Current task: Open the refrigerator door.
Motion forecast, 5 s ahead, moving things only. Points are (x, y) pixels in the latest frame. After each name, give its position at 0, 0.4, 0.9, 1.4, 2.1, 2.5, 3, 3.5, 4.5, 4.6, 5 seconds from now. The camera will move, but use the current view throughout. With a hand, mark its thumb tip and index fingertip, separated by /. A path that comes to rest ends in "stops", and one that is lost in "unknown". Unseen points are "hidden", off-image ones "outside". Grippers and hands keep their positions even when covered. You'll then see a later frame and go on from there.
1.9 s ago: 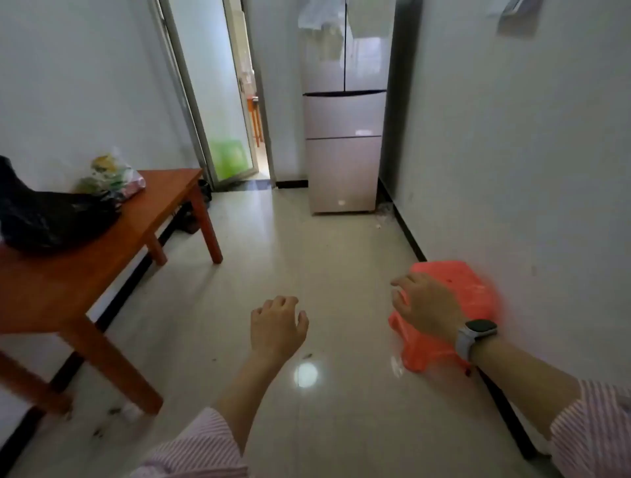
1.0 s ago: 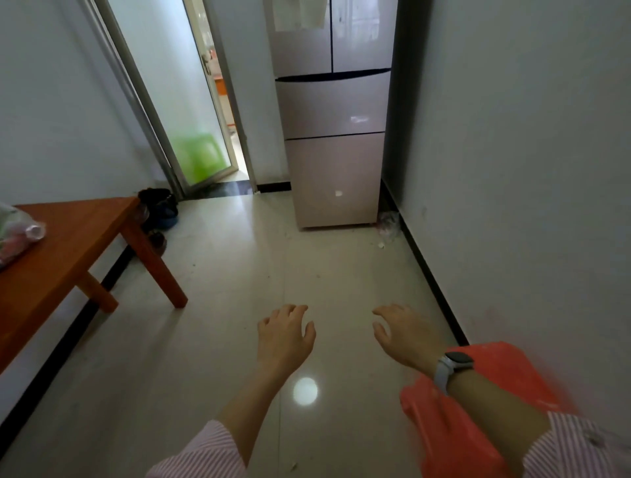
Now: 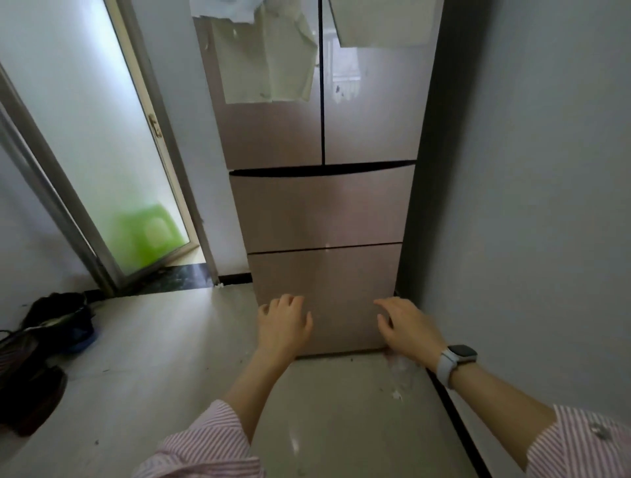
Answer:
left upper refrigerator door: (264, 84) (264, 84) (265, 71) (271, 81) (269, 91) (267, 107) (211, 94) (206, 90) stops
right upper refrigerator door: (377, 81) (377, 81) (377, 81) (377, 81) (377, 81) (377, 81) (377, 81) (377, 81) (378, 53) (381, 57) (408, 70)
left hand: (308, 310)/(303, 295) (302, 192)/(297, 182) (312, 156)/(283, 165) (318, 149)/(285, 165) (311, 163)/(279, 170) (271, 183)/(268, 183) (245, 169)/(223, 146) (227, 161)/(212, 142) (342, 151)/(323, 125) (345, 157)/(330, 129) (379, 161)/(372, 133)
right hand: (377, 313)/(375, 296) (350, 193)/(350, 177) (339, 164)/(336, 129) (338, 164)/(335, 130) (338, 160)/(335, 137) (303, 164)/(312, 144) (264, 179)/(249, 158) (253, 163)/(238, 153) (333, 122)/(330, 118) (341, 126)/(334, 119) (411, 142)/(403, 122)

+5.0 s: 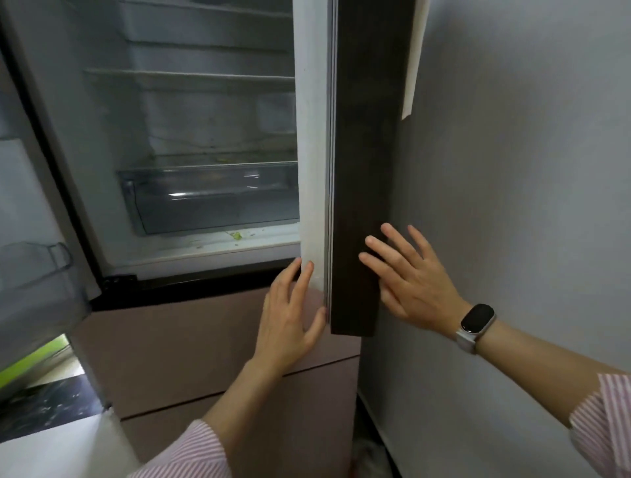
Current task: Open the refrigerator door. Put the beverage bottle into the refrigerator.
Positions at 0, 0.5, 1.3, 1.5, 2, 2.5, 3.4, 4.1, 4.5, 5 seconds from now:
right upper refrigerator door: (360, 163) (440, 95) (429, 179) stops
left hand: (327, 307)/(311, 260) (462, 272)/(439, 219) outside/(205, 460) outside unknown
right hand: (378, 278)/(361, 247) (485, 257)/(500, 214) (290, 440)/(281, 412) outside unknown

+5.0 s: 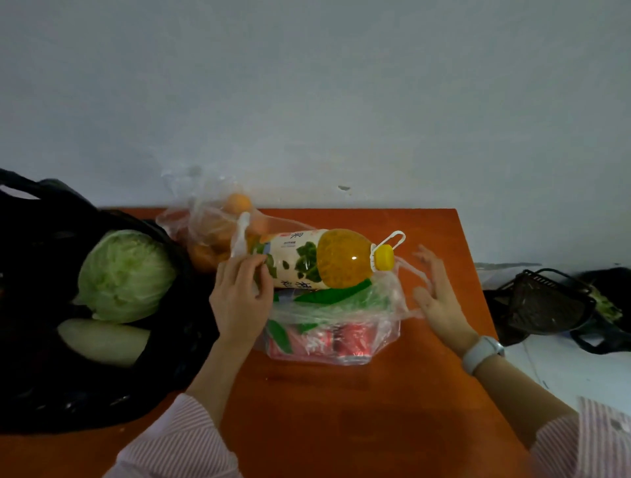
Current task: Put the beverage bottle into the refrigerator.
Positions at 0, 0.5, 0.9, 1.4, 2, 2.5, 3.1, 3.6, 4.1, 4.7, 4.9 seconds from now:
large orange juice bottle: (314, 259) (314, 261) (301, 252) (269, 221) (364, 219) outside hidden hidden hidden hidden hidden
translucent plastic grocery bag: (325, 310) (307, 308) (307, 308) (307, 308) (307, 308) (307, 308) hidden hidden hidden hidden hidden
left hand: (262, 262)/(259, 256) (283, 286)/(254, 239) (300, 274)/(280, 229) (308, 228)/(255, 168) (393, 159)/(339, 98) outside unknown
right hand: (407, 282)/(407, 251) (360, 273)/(376, 251) (338, 257)/(357, 239) (259, 161)/(283, 139) (401, 160)/(391, 142) outside unknown

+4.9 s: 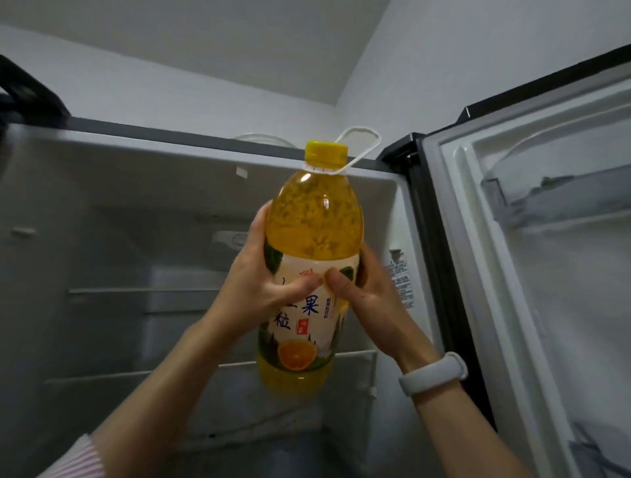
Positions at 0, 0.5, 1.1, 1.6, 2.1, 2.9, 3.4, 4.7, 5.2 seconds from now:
large orange juice bottle: (309, 276) (298, 279) (303, 291) (314, 320) (296, 325) (325, 325) (307, 330) hidden hidden
left hand: (323, 278)/(286, 196) (308, 297)/(275, 215) (310, 321)/(280, 244) (315, 357)/(298, 282) (286, 343)/(280, 292) (315, 346)/(306, 311) (286, 356)/(280, 346) unknown
right hand: (322, 268)/(329, 232) (301, 287)/(316, 239) (311, 315)/(324, 264) (336, 306)/(341, 280) (323, 325)/(323, 300) (347, 345)/(352, 307) (330, 347)/(343, 316) unknown

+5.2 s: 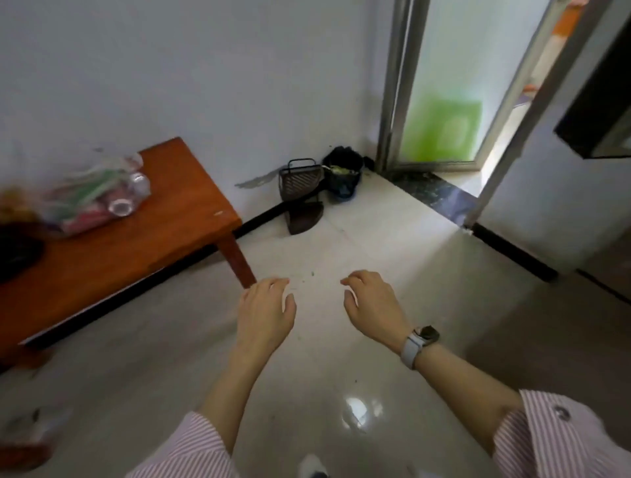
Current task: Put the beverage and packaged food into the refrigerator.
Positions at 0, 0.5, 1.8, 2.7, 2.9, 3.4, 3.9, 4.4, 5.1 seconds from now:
translucent plastic grocery bag: (97, 195) (97, 195) (92, 197) (95, 199) (94, 196) (95, 210) (86, 207) stops
green and white rice cake packet: (91, 192) (91, 192) (91, 192) (91, 192) (91, 192) (85, 198) (77, 141) (108, 140) (120, 166)
red Coca-Cola can: hidden (87, 217) (87, 217) (87, 217) (87, 217) (87, 217) (87, 216) (96, 222) (77, 202)
left hand: (291, 292)/(287, 275) (92, 267)/(92, 258) (59, 211)/(71, 216) (68, 211)/(73, 206) (69, 201)/(59, 197) (49, 232)/(39, 227) (72, 203)/(68, 203) (96, 213)/(93, 200) (61, 178)/(59, 178)
right hand: (345, 289)/(343, 283) (148, 241)/(147, 240) (91, 194)/(99, 200) (122, 197)/(123, 202) (102, 190)/(104, 194) (88, 196)/(67, 187) (63, 144)/(67, 135) (95, 136)/(99, 133) (107, 158)/(113, 155)

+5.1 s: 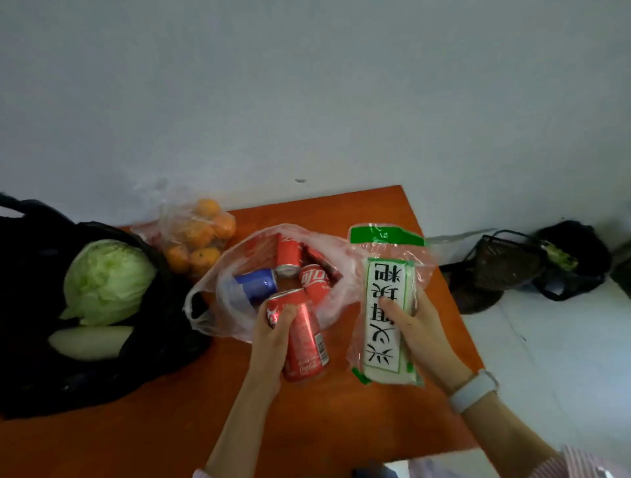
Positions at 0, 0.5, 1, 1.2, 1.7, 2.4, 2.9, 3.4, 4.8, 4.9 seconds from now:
green and white rice cake packet: (387, 310) outside hidden hidden hidden hidden hidden hidden hidden hidden
red Coca-Cola can: (298, 333) outside hidden hidden hidden hidden hidden hidden hidden hidden
left hand: (297, 305)/(288, 292) outside unknown
right hand: (379, 299)/(384, 288) outside unknown

